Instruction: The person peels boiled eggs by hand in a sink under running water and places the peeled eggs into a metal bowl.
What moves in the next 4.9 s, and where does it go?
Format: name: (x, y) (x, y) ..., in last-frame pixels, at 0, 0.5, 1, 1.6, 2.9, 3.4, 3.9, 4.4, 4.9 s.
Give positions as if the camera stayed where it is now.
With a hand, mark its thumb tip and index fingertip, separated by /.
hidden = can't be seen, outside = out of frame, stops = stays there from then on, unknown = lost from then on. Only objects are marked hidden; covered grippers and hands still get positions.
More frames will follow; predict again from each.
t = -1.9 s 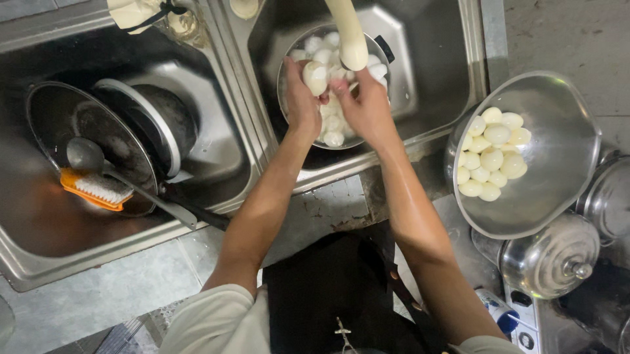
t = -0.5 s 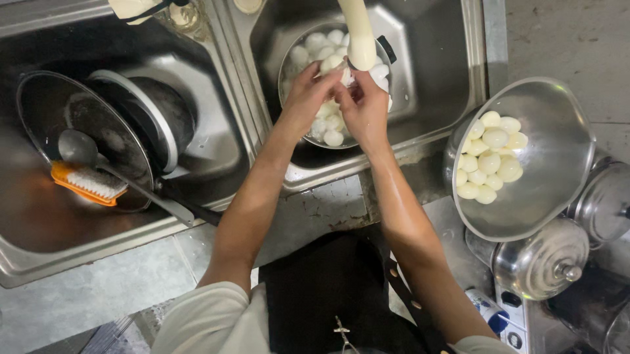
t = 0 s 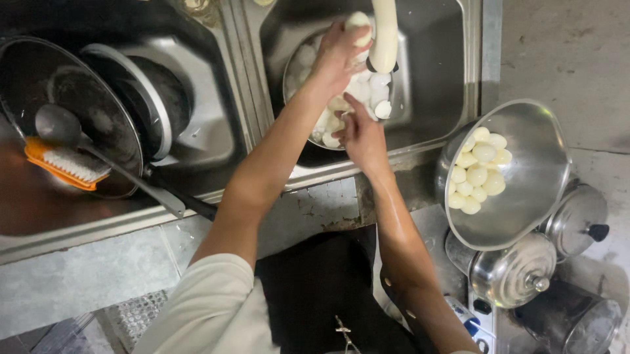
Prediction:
boiled egg: (358, 27) (315, 59) (302, 108) (420, 134) hidden hidden hidden hidden hidden
boiled egg: hidden hidden hidden hidden (337, 127) (330, 122) (325, 125) (318, 124) (314, 125)
left hand: (364, 29)/(359, 19) (325, 63)/(317, 53) (312, 108)/(305, 99) (336, 53)/(323, 42) (324, 104)/(327, 87) (328, 135)/(329, 105) (318, 140)/(328, 112) (314, 132)/(321, 109) (312, 118)/(318, 112)
right hand: (346, 120)/(345, 99) (342, 105)/(342, 95) (327, 70)/(324, 63) (416, 125)/(415, 119) (334, 139)/(343, 118) (329, 128)/(342, 111) (326, 129)/(332, 116) (332, 126)/(334, 124) (329, 127)/(335, 117)

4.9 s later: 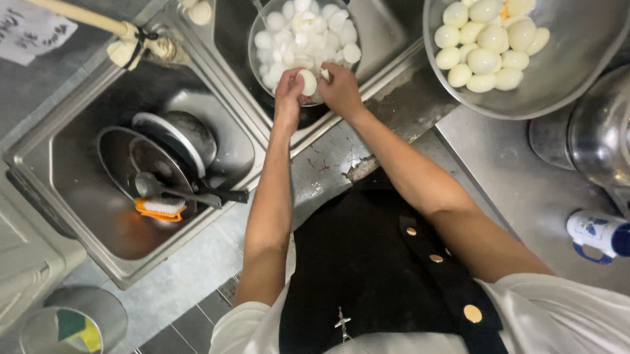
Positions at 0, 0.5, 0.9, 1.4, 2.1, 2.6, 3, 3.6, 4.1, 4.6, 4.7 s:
boiled egg: (306, 82) (306, 81) (302, 86) (298, 88) (305, 81) (291, 82) (300, 86) (285, 81) (328, 90) (325, 92) (317, 92)
blue and white mug: (600, 233) (600, 233) (600, 233) (600, 233) (600, 233) (600, 233) (600, 233) (600, 233) (600, 233) (564, 238) (552, 235)
left hand: (299, 76)/(304, 69) (278, 71)/(298, 67) (276, 74)/(300, 80) (273, 71)/(304, 73) (290, 79)/(297, 73) (277, 79)/(285, 73) (290, 82)/(292, 76) (312, 91)/(312, 84) (321, 84)/(315, 77) (318, 85)/(312, 79) (313, 86)/(307, 80)
right hand: (320, 76)/(323, 64) (304, 89)/(303, 75) (321, 73)/(316, 72) (303, 97)/(298, 76) (305, 91)/(308, 73) (319, 80)/(324, 64) (326, 84)/(332, 71) (340, 84)/(340, 61) (442, 164)/(439, 160) (542, 245)/(570, 249) (532, 239)/(547, 244)

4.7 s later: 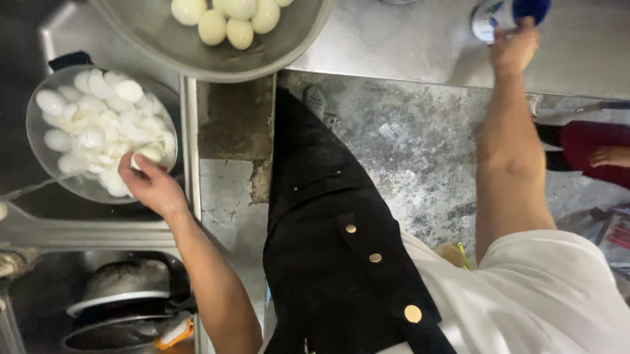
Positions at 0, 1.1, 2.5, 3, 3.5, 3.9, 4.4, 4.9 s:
boiled egg: (147, 157) (117, 181) (136, 63) stops
boiled egg: hidden hidden (93, 135) (93, 152) (83, 166) outside (6, 197) (15, 195)
blue and white mug: (509, 15) (384, 51) (355, 21) stops
left hand: (138, 155)/(131, 151) (114, 181)/(99, 173) (108, 159)/(49, 153) (81, 165)/(61, 149) (88, 187)/(36, 174) (22, 195)/outside (33, 188)/outside (43, 189)/outside
right hand: (498, 28)/(519, 17) (369, 97)/(388, 70) (105, 139)/(79, 119) (94, 167)/(80, 138) (96, 177)/(73, 160) outside outside (3, 179)/(17, 179)

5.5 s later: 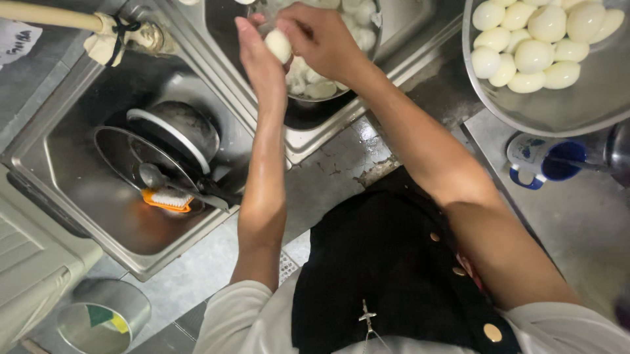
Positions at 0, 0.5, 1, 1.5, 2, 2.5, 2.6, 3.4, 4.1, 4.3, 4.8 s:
boiled egg: (278, 45) (274, 31) (288, 41) (286, 21) outside (312, 44) (310, 44) (540, 17) hidden hidden hidden
left hand: (240, 24)/(267, 17) (245, 25)/(275, 17) (256, 23)/(284, 19) (277, 8)/(282, 1) outside (318, 36)/(309, 24) (315, 33)/(309, 23) (556, 39)/outside (297, 68)/(295, 52) (284, 71)/(281, 59) (331, 39)/(316, 16)
right hand: (283, 25)/(278, 17) (277, 51)/(278, 5) (299, 31)/(302, 13) (319, 48)/(333, 27) (377, 16)/(376, 12) (394, 11)/outside (395, 2)/outside (367, 43)/(366, 35) (352, 49)/(357, 48) (352, 52)/(355, 53) (353, 68)/(355, 44)

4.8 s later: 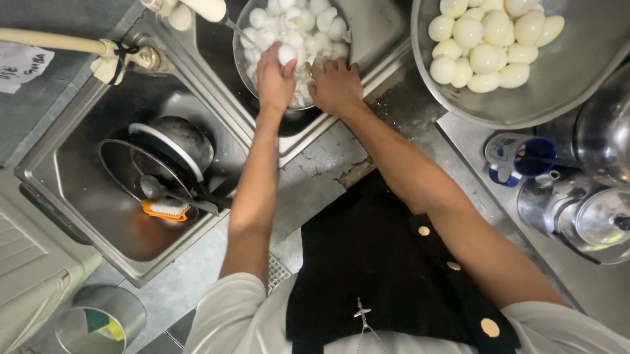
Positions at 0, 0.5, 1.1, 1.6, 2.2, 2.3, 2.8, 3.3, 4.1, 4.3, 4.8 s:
boiled egg: (286, 55) (295, 77) (276, 89) (292, 97) (299, 105) (300, 111) (301, 104) (284, 97) (288, 81) (290, 81) (272, 77)
left hand: (290, 61)/(276, 41) (272, 65)/(270, 58) (268, 114)/(249, 93) (301, 105)/(280, 81) (304, 117)/(290, 97) (306, 117)/(292, 96) (304, 115)/(293, 93) (260, 85)/(282, 71) (260, 61)/(282, 56) (264, 59)/(284, 54) (248, 64)/(268, 55)
right hand: (312, 84)/(313, 64) (302, 90)/(296, 66) (287, 101)/(274, 84) (301, 103)/(300, 86) (305, 99)/(309, 104) (306, 103)/(308, 100) (309, 91)/(308, 95) (311, 79)/(319, 75) (290, 79)/(281, 70) (293, 74)/(282, 70) (305, 59)/(306, 35)

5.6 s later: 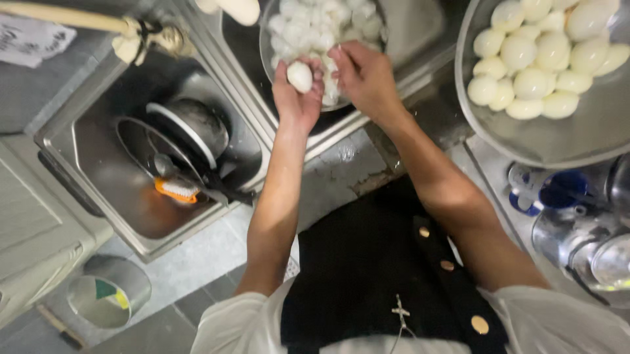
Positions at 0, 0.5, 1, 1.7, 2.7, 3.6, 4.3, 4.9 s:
boiled egg: (299, 77) (298, 68) (286, 40) (278, 29) (303, 20) (518, 66) (487, 64) (487, 64)
boiled egg: hidden hidden hidden hidden hidden outside (317, 81) (279, 44)
left hand: (279, 60)/(303, 59) (274, 51)/(299, 44) (271, 34)/(280, 19) (266, 60)/(270, 39) (274, 40)/(274, 48) outside (264, 69)/(280, 56) (293, 62)/(268, 30)
right hand: (332, 62)/(332, 52) (312, 64)/(312, 50) (316, 52)/(314, 38) (260, 35)/(260, 18) (308, 12)/outside (505, 60)/(525, 34) (315, 99)/(312, 69) (281, 36)/(276, 37)

